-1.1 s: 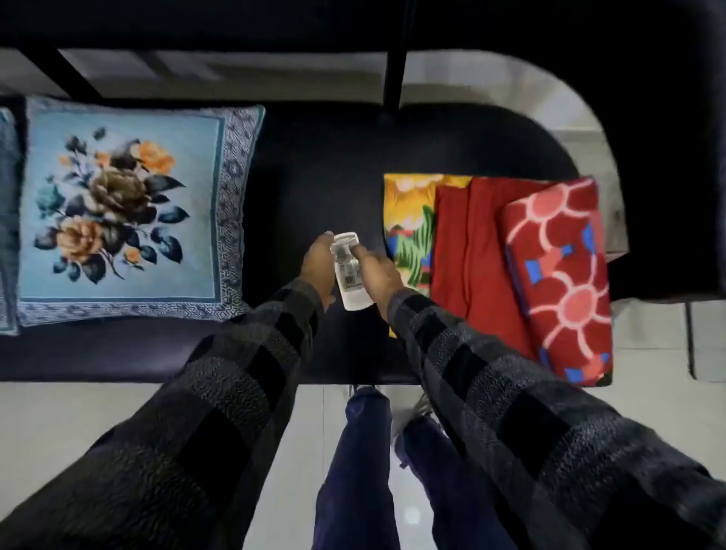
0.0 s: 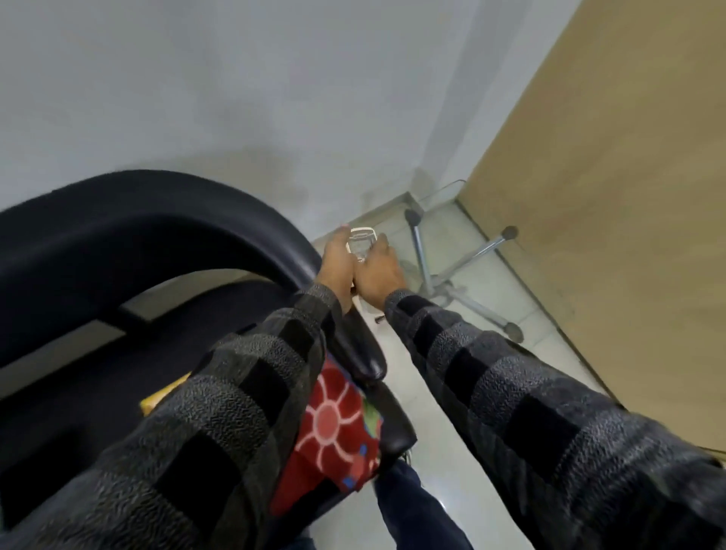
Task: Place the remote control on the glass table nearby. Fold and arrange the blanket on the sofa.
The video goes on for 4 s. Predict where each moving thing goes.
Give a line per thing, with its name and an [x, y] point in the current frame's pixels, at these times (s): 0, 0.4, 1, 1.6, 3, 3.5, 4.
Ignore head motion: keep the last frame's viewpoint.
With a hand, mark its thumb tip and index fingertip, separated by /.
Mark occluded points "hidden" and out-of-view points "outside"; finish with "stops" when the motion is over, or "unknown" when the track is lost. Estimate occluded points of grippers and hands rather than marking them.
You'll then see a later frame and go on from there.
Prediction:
white remote control: [362, 249] [394, 270] [405, 257] [409, 257] [377, 280] stops
red floral blanket: [318, 431] [318, 431] [318, 431] [318, 431] [318, 431] [237, 431] [251, 418]
left hand: [352, 226]/[381, 244] [375, 279]/[358, 286] [371, 279]/[357, 291] [374, 281]/[358, 291] [174, 425]/[194, 434] [157, 448]/[147, 458] [206, 419]/[199, 425]
right hand: [348, 255]/[374, 243] [384, 274]/[404, 264] [396, 261]/[417, 243] [381, 259]/[407, 243] [189, 467]/[208, 410] [199, 433]/[231, 405] [251, 390]/[296, 380]

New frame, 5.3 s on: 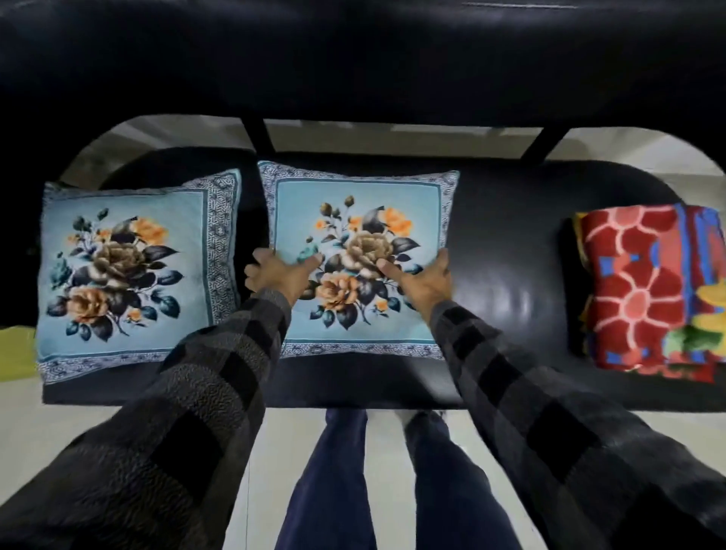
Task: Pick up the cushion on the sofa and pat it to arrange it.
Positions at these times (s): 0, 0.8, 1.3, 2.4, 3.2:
blue floral cushion: [357, 261] [463, 146] [463, 141] [318, 176] [318, 176]
blue floral cushion: [136, 276] [136, 276] [136, 276] [180, 277] [224, 128]
left hand: [318, 253]/[268, 256] [412, 201]/[386, 158] [410, 197]/[369, 160] [70, 250]/[60, 277] [149, 156]/[143, 147]
right hand: [376, 259]/[441, 251] [481, 200]/[516, 178] [478, 201]/[527, 181] [156, 252]/[229, 263] [225, 168]/[269, 136]

